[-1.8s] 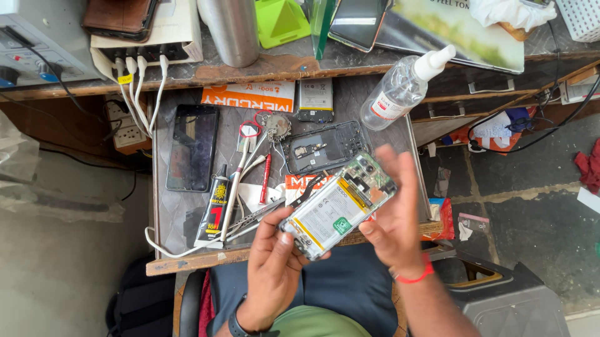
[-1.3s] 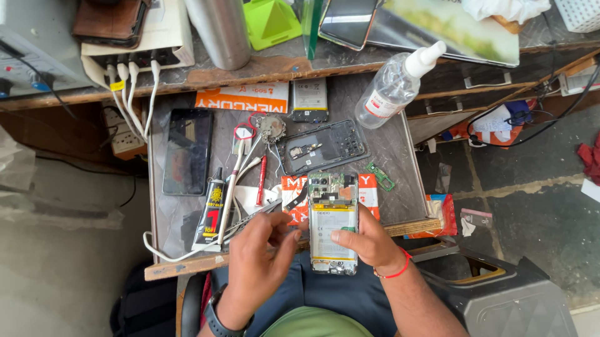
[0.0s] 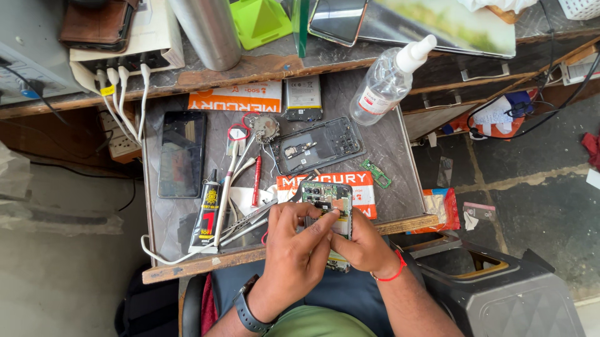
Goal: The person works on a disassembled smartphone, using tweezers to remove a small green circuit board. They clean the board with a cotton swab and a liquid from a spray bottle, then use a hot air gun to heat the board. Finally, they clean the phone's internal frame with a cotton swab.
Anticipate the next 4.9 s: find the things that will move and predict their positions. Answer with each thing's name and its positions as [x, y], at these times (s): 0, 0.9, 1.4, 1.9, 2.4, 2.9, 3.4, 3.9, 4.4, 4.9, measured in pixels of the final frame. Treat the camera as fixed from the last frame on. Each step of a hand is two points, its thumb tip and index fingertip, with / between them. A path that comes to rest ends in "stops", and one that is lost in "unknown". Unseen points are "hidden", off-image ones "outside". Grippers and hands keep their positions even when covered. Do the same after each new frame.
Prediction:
opened smartphone with exposed battery and board: [328, 225] [338, 220] [330, 225] [325, 230] [322, 233] [317, 235] [316, 238] [317, 236] [324, 231] [360, 181]
white toothbrush: [226, 193] [240, 163] [285, 211] [295, 219] [298, 223] [313, 224] [308, 227] [302, 224] [290, 218] [269, 224]
left hand: [325, 236]/[338, 211] [223, 185]/[223, 159] [262, 231]/[299, 207] [270, 239]/[302, 221] [276, 243]/[309, 219] [271, 243]/[315, 220] [263, 244]/[310, 220] [262, 242]/[304, 222] [251, 237]/[293, 215] [263, 231]/[259, 214]
right hand: [327, 233]/[315, 204] [342, 216]/[322, 201] [330, 223]/[322, 193] [326, 228]/[316, 201] [321, 231]/[313, 203] [318, 235]/[308, 210] [319, 238]/[309, 209] [319, 235]/[309, 205] [324, 229]/[314, 195] [361, 185]/[359, 147]

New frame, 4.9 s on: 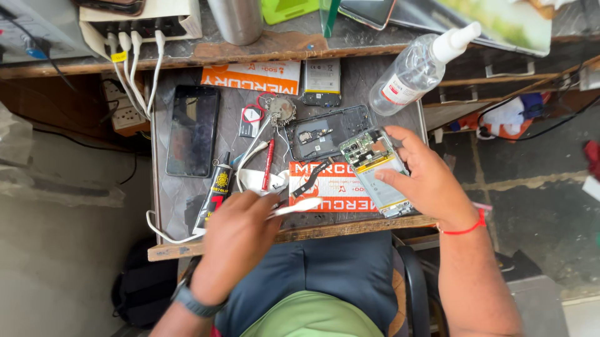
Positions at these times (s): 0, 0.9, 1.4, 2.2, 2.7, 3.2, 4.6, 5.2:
opened smartphone with exposed battery and board: [379, 172] [341, 183] [348, 182] stops
white toothbrush: [283, 211] [258, 248] [322, 286] [336, 248] [334, 243] [349, 249] [352, 246] [348, 236]
black flex ribbon cable: [310, 180] [298, 214] [351, 240] [394, 257] [387, 256] [390, 263] [388, 257] [389, 258]
left hand: [278, 217]/[274, 200] [265, 227]/[266, 217] [327, 252]/[329, 250] [312, 261]/[332, 240] [307, 264]/[332, 243] [334, 273]/[354, 246] [335, 271]/[354, 245] [326, 260]/[348, 235]
right hand: [380, 177]/[381, 137] [337, 191]/[327, 155] [370, 242]/[363, 224] [383, 235]/[381, 215] [378, 233]/[384, 225] [380, 237]/[383, 224] [379, 235]/[399, 232] [379, 235]/[398, 232]

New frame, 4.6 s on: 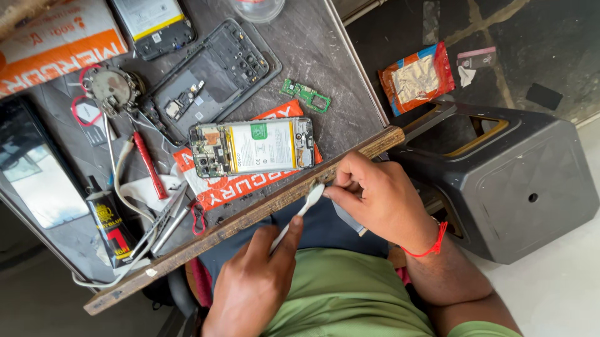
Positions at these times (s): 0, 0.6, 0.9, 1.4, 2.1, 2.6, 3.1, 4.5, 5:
white toothbrush: [298, 217] [292, 205] [283, 204] [285, 209] [294, 214] [270, 200] [277, 241] [290, 207] [303, 213]
left hand: [287, 253]/[298, 218] [274, 242]/[290, 207] [268, 243]/[282, 210] [267, 244]/[286, 211] [274, 249]/[292, 216] [257, 243]/[271, 199] [307, 267]/[279, 223] [273, 245]/[293, 202] [280, 252]/[308, 213]
right hand: [327, 193]/[348, 184] [326, 195]/[347, 184] [328, 195]/[349, 185] [329, 196]/[352, 188] [328, 197]/[350, 189] [330, 196]/[352, 190] [328, 211]/[335, 148] [353, 212]/[333, 186] [352, 208]/[337, 182]

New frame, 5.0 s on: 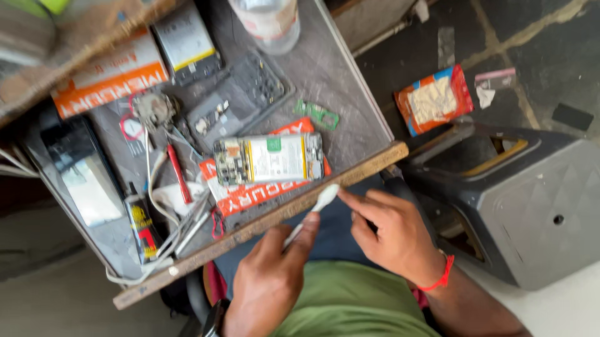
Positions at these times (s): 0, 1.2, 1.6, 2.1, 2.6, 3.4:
white toothbrush: [309, 217] [298, 210] [299, 213] [302, 224] [300, 212] [305, 216]
black flex ribbon cable: [354, 215] [340, 202] [345, 205] [342, 207] [343, 203] [346, 197]
left hand: [287, 253]/[313, 216] [284, 247]/[296, 212] [283, 250]/[300, 211] [276, 263]/[306, 227] [279, 247]/[303, 207] [285, 253]/[309, 214]
right hand: [356, 214]/[341, 189] [348, 221]/[344, 215] [346, 218]/[346, 214] [348, 212]/[349, 210] stops

